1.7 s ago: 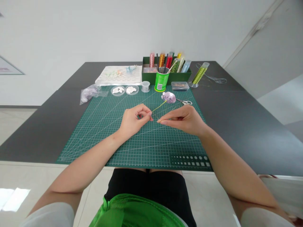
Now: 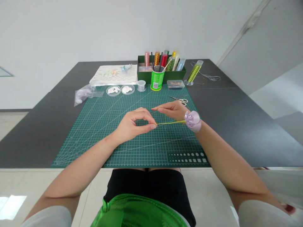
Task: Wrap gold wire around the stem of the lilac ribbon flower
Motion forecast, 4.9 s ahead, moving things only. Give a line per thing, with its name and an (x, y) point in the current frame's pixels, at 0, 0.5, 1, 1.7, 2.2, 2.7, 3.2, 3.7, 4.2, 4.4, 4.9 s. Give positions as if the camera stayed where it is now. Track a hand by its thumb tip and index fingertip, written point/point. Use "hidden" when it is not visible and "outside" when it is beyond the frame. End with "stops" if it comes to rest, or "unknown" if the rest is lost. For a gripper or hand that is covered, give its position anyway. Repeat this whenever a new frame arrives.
lilac ribbon flower with green stem: (191, 121) (186, 116) (178, 99) (163, 79) (171, 95) (166, 91) (163, 90) (167, 99) (174, 115) (176, 121) (183, 131)
thin gold wire: (155, 117) (163, 111) (182, 103) (200, 105) (215, 106) (215, 106) (215, 106) (218, 106) (220, 106) stops
left hand: (158, 127)/(155, 128) (155, 121)/(149, 123) (144, 111)/(138, 114) (132, 101)/(126, 107) (146, 109)/(142, 112) (146, 108)/(144, 110) (145, 107)/(143, 109) (142, 106)/(144, 107) (150, 113)/(150, 116) (153, 118)/(154, 120) (158, 127)/(159, 131)
right hand: (155, 111)/(151, 111) (165, 101)/(160, 105) unknown

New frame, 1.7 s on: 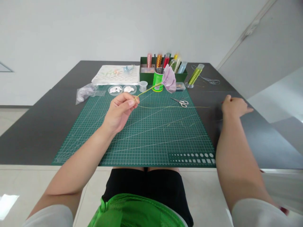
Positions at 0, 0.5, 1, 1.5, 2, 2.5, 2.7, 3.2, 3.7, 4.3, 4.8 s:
lilac ribbon flower with green stem: (168, 80) (174, 96) (170, 92) (167, 91) (170, 100) (176, 116) (178, 122) (184, 131) (185, 135) (185, 108) (173, 100)
thin gold wire: (201, 107) (217, 108) (216, 108) (217, 108) (219, 108) (221, 108) stops
left hand: (138, 100)/(131, 106) (150, 108)/(146, 111) (150, 107)/(147, 110) (148, 107)/(146, 109) (145, 106)/(147, 107) (152, 113)/(153, 116) (156, 118)/(156, 120) (160, 127)/(161, 131) (162, 131)/(158, 134) (155, 113)/(151, 116) (150, 108)/(145, 112)
right hand: (229, 99)/(222, 102) (151, 114)/(145, 106) (153, 111)/(151, 109) (154, 112)/(150, 113) (152, 114)/(150, 117) (160, 114)/(157, 116) (165, 109)/(161, 109) (164, 107)/(159, 106) (161, 110)/(156, 109) (155, 115)/(151, 115) (149, 122)/(144, 122)

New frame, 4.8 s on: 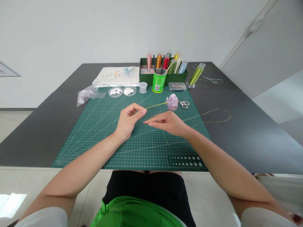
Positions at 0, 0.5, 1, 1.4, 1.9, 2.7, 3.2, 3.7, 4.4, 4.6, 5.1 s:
lilac ribbon flower with green stem: (171, 102) (168, 100) (168, 103) (171, 102) (170, 97) (168, 97) (170, 94) (170, 94) (174, 91) (170, 93) (169, 94)
left hand: (148, 110)/(144, 114) (145, 108)/(141, 111) (147, 109)/(145, 113) (151, 111)/(148, 115) (150, 111)/(150, 115) (148, 113)/(148, 116) (151, 113)/(150, 117) (151, 113)/(151, 117) (149, 117)/(149, 121) (146, 110)/(152, 119) (151, 117)/(150, 121)
right hand: (148, 125)/(143, 125) (153, 110)/(156, 111) (145, 114)/(141, 105) (150, 109)/(149, 110) (149, 109)/(149, 112) (149, 108)/(150, 115) (150, 110)/(150, 115) (152, 111)/(153, 118) (154, 110)/(154, 115) (152, 111)/(152, 117) (151, 113)/(152, 119)

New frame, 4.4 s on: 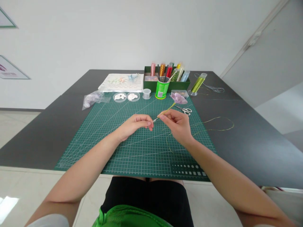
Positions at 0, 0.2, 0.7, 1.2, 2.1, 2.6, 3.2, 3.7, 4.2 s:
lilac ribbon flower with green stem: (178, 99) (175, 101) (174, 102) (175, 101) (173, 101) (173, 101) (174, 102) (181, 108) (179, 108)
left hand: (153, 123)/(153, 127) (151, 116)/(156, 125) (155, 123)/(154, 127) (157, 123)/(155, 128) (158, 123)/(156, 126) (156, 123)/(156, 126) (157, 122)/(154, 124) (158, 124)/(155, 126) (155, 121)/(153, 124)
right hand: (158, 116)/(159, 121) (157, 118)/(157, 123) (156, 119)/(156, 125) (156, 118)/(157, 124) (156, 119)/(157, 123) (156, 119)/(157, 124) (157, 118)/(156, 123) (156, 119)/(158, 122) (154, 121)/(157, 124)

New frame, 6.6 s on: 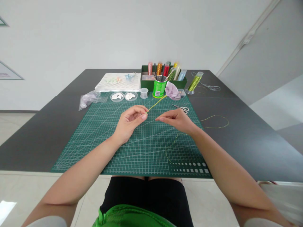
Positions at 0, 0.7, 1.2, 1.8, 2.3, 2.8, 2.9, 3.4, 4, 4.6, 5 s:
lilac ribbon flower with green stem: (171, 92) (162, 90) (162, 89) (160, 89) (162, 91) (167, 98) (167, 98) (166, 97) (172, 102) (169, 100) (169, 100)
thin gold wire: (218, 115) (218, 116) (218, 116) (219, 116) (221, 115) stops
left hand: (149, 115)/(145, 117) (148, 114)/(145, 115) (147, 114)/(144, 114) (147, 114)/(144, 114) (149, 115)/(146, 115) (153, 119)/(150, 120) (154, 120)/(150, 120) (154, 119)/(151, 120) (153, 120)/(152, 121) stops
right hand: (157, 119)/(154, 122) (157, 119)/(155, 122) (169, 102)/(171, 108) (189, 100)/(189, 102) (166, 107)/(161, 108) (158, 114)/(148, 113) (156, 114)/(147, 116) (154, 113)/(154, 118) (152, 116)/(152, 120) stops

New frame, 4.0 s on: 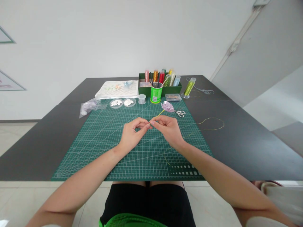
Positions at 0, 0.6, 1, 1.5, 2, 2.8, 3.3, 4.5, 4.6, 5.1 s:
lilac ribbon flower with green stem: (167, 107) (165, 105) (165, 105) (167, 109) (160, 106) (169, 123) (175, 133) (164, 109) (162, 108) (165, 112)
thin gold wire: (214, 117) (213, 118) (213, 118) (213, 118) (213, 118) (214, 118) (211, 120) (201, 130) (199, 131) (175, 141)
left hand: (151, 125)/(150, 126) (152, 125)/(150, 128) (152, 125)/(151, 128) (152, 125)/(149, 128) (146, 122)/(144, 126) (146, 131)/(147, 132) (151, 137)/(151, 141) (143, 122)/(143, 127) stops
right hand: (149, 121)/(150, 125) (150, 123)/(150, 126) (150, 123)/(149, 125) (150, 124)/(149, 125) (149, 126)/(147, 129) (156, 123)/(153, 124) (163, 116)/(155, 116) (156, 125)/(147, 133) (154, 130)/(144, 136) (155, 125)/(147, 129)

